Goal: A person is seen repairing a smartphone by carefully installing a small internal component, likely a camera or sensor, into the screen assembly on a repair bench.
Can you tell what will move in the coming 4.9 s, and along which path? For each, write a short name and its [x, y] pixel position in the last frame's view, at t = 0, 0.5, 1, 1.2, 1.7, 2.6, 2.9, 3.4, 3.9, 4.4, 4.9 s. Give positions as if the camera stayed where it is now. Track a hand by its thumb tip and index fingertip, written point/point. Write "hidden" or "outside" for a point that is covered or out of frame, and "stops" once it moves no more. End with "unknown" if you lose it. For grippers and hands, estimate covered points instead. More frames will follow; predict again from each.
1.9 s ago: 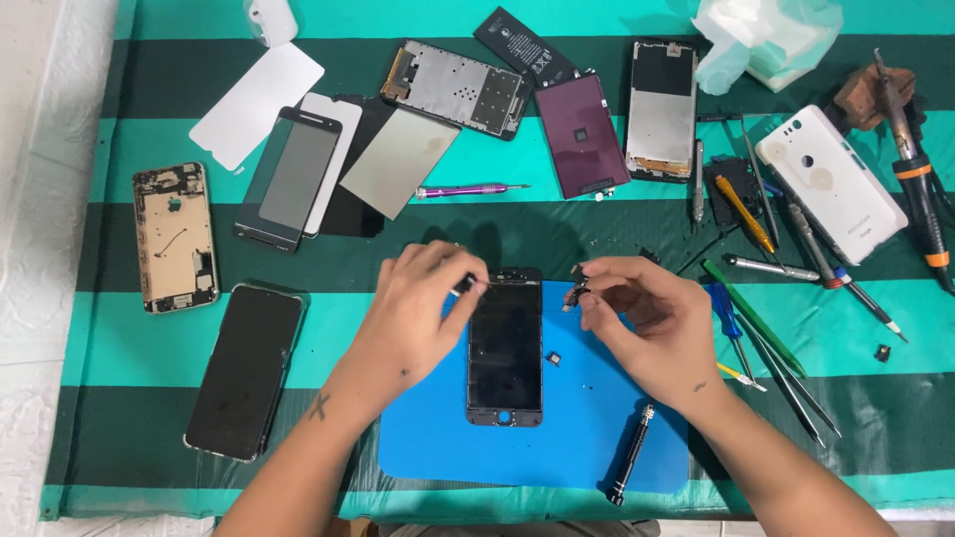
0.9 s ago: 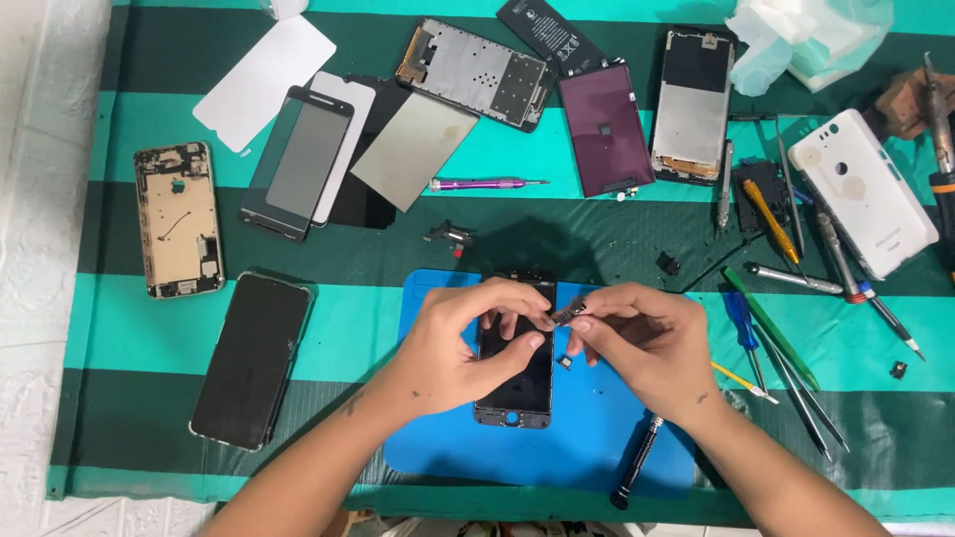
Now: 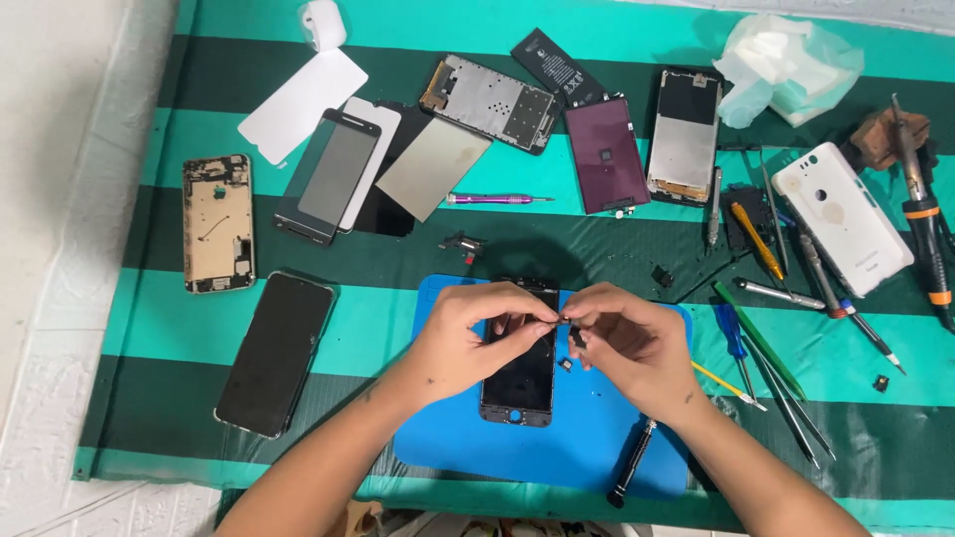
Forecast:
small black sensor flex cable: [573, 328] [571, 337] [569, 340] [567, 343] [570, 338] [575, 326] [574, 328] [585, 319] [578, 285] [584, 289] [595, 290]
left hand: [545, 323]/[558, 317] [548, 333]/[566, 344] [546, 328]/[565, 323] [543, 327]/[560, 328] [539, 324]/[552, 332] [550, 337]/[551, 332] [556, 341]/[558, 331] [482, 295]/[509, 275] [501, 294]/[509, 271] [519, 329]/[511, 280] [523, 342]/[515, 283]
right hand: [580, 335]/[568, 314] [576, 345]/[571, 322] [574, 353]/[574, 326] [574, 356]/[576, 324] [596, 343]/[585, 327] [580, 345]/[588, 327] [574, 343]/[573, 329] [582, 327]/[586, 327] [595, 304]/[595, 287] [597, 300]/[584, 283] [586, 309]/[589, 285]

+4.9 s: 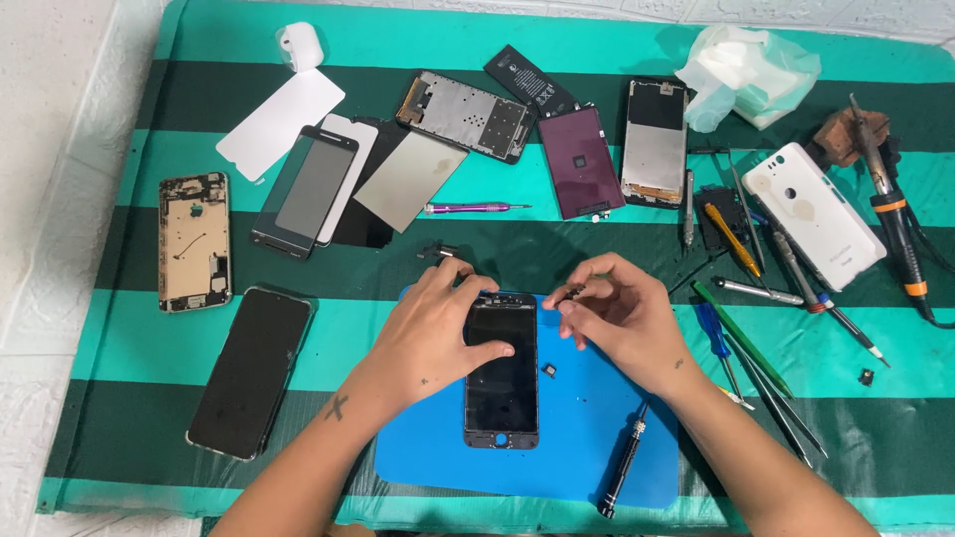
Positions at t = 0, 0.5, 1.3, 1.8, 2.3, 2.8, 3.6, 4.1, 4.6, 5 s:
black phone screen assembly: [501, 371] [499, 377] [505, 370] [509, 375] [517, 384] [520, 389] [520, 384] [515, 394] [523, 378] [502, 329]
small black sensor flex cable: [571, 292] [560, 297] [564, 317] [567, 334] [568, 373] [566, 392] [561, 387] [564, 386] [583, 369] [598, 335]
left hand: [504, 349]/[494, 291] [500, 356]/[493, 302] [514, 345]/[525, 302] [516, 347]/[537, 311] [529, 360]/[547, 335] [534, 365]/[554, 346] [530, 358]/[542, 333] [528, 351]/[541, 321] [529, 358]/[530, 342] [505, 411]/[532, 385]
right hand: [564, 312]/[565, 287] [564, 309]/[559, 292] [563, 328]/[561, 323] [560, 340]/[563, 330] [586, 375]/[574, 367] [575, 403]/[576, 390] [573, 394]/[568, 385] [574, 389]/[580, 385] [594, 364]/[603, 360] [625, 331]/[621, 329]

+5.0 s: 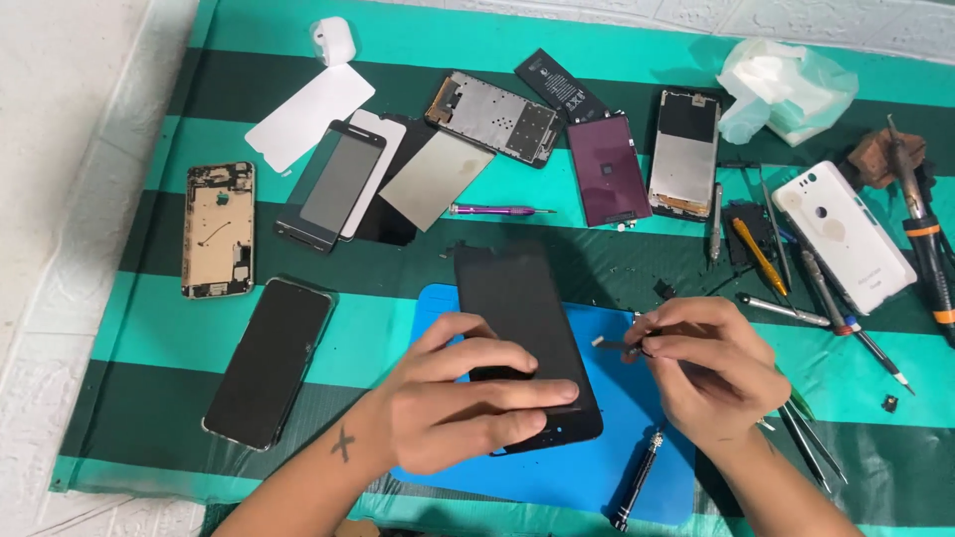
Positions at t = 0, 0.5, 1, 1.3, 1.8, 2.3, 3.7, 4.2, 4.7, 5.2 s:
black phone screen assembly: [525, 336] [505, 311] [512, 328] [530, 367] [532, 353] [533, 359] [539, 360] stops
small black sensor flex cable: [624, 348] [626, 338] [625, 342] [641, 351] [624, 363] [576, 356] [550, 340] stops
left hand: [531, 420]/[558, 396] [532, 425]/[510, 435] [539, 420]/[543, 422] [518, 418]/[538, 396] [504, 351]/[511, 325] [506, 334]/[518, 334] [527, 354]/[527, 335] [527, 360]/[525, 329] [529, 357]/[524, 337] [526, 351]/[522, 335]
right hand: [653, 345]/[648, 343] [646, 346]/[646, 337] [659, 340]/[652, 341] [676, 350]/[663, 347] [646, 372]/[655, 369] [595, 366]/[597, 355] [566, 353]/[570, 340] [572, 352]/[567, 342] [565, 350]/[567, 345] [564, 347]/[586, 325]

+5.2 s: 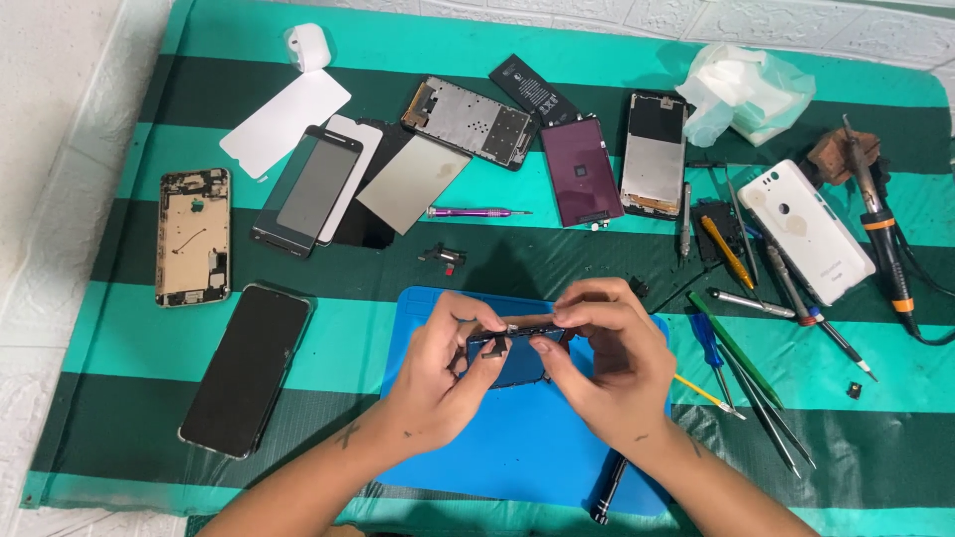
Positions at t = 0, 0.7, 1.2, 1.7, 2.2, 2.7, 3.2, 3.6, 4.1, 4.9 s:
black phone screen assembly: [518, 357] [522, 365] [523, 370] [523, 372] [524, 372] [519, 369] [521, 367] [523, 368] [518, 361] [511, 389]
small black sensor flex cable: [525, 333] [527, 346] [528, 352] [531, 358] [529, 358] [524, 352] [528, 344] [530, 341] [532, 336] [528, 343]
left hand: [501, 347]/[497, 331] [516, 356]/[517, 343] [522, 362]/[519, 347] [523, 364]/[525, 353] [526, 367]/[527, 356] [525, 363]/[530, 340] [522, 355]/[533, 335] [520, 353]/[532, 330] [510, 342]/[520, 300] [525, 364]/[525, 339]
right hand: [537, 342]/[558, 320] [535, 358]/[542, 335] [536, 361]/[537, 344] [534, 370]/[536, 349] [537, 366]/[542, 352] [543, 361]/[543, 355] [544, 357]/[543, 351] [548, 352]/[547, 347] [556, 349]/[554, 344] [550, 366]/[556, 356]

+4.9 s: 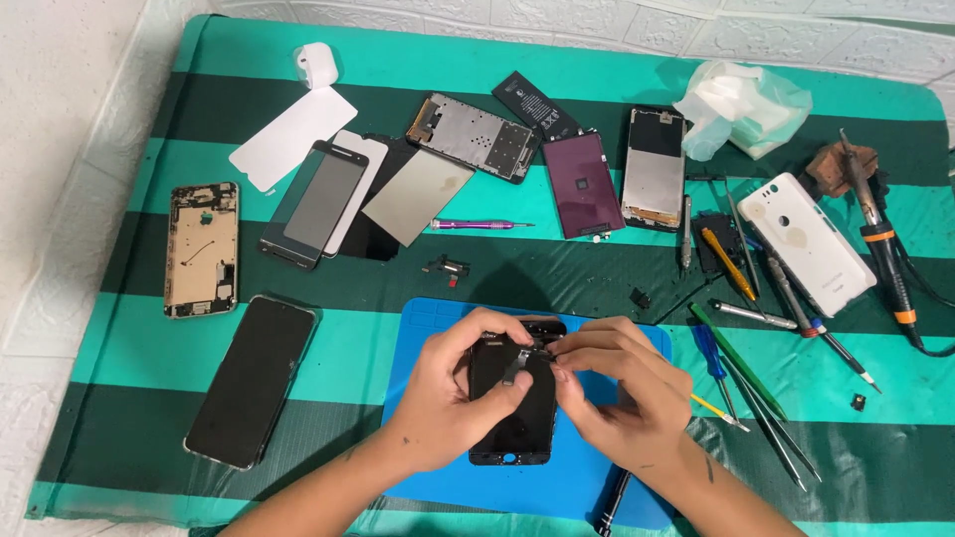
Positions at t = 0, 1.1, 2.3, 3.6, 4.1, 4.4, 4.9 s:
small black sensor flex cable: [531, 354] [535, 361] [528, 361] [534, 374] stops
left hand: [529, 375]/[528, 350] [535, 369]/[538, 362] [527, 366]/[541, 344] [531, 382]/[536, 368] [537, 395]/[542, 377] [530, 386]/[531, 376] [528, 387]/[526, 378]
right hand: [553, 376]/[559, 366] [552, 373]/[551, 365] [551, 366]/[551, 361] [549, 383]/[554, 364] [549, 386]/[563, 384] [547, 398]/[550, 371] [551, 390]/[556, 373]

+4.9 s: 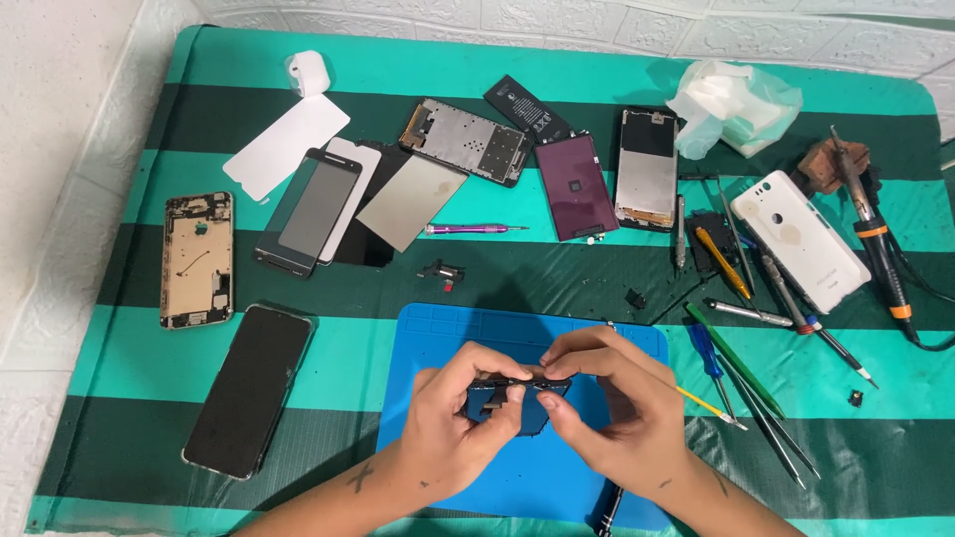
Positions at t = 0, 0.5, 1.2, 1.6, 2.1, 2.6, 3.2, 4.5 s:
small black sensor flex cable: [527, 383] [530, 387] [529, 385] [530, 386] [532, 380] [529, 377] [530, 369] [533, 352]
left hand: [522, 391]/[520, 382] [525, 397]/[526, 384] [524, 393]/[526, 380] [526, 390]/[528, 380] [528, 390]/[536, 370] [522, 390]/[541, 361] [522, 380]/[538, 356] [527, 368]/[538, 337]
right hand: [544, 393]/[549, 376] [545, 395]/[550, 381] [542, 391]/[549, 378] [541, 392]/[551, 380] [543, 382]/[554, 373] [545, 377]/[559, 372] [549, 375]/[555, 360] [565, 362]/[559, 353]

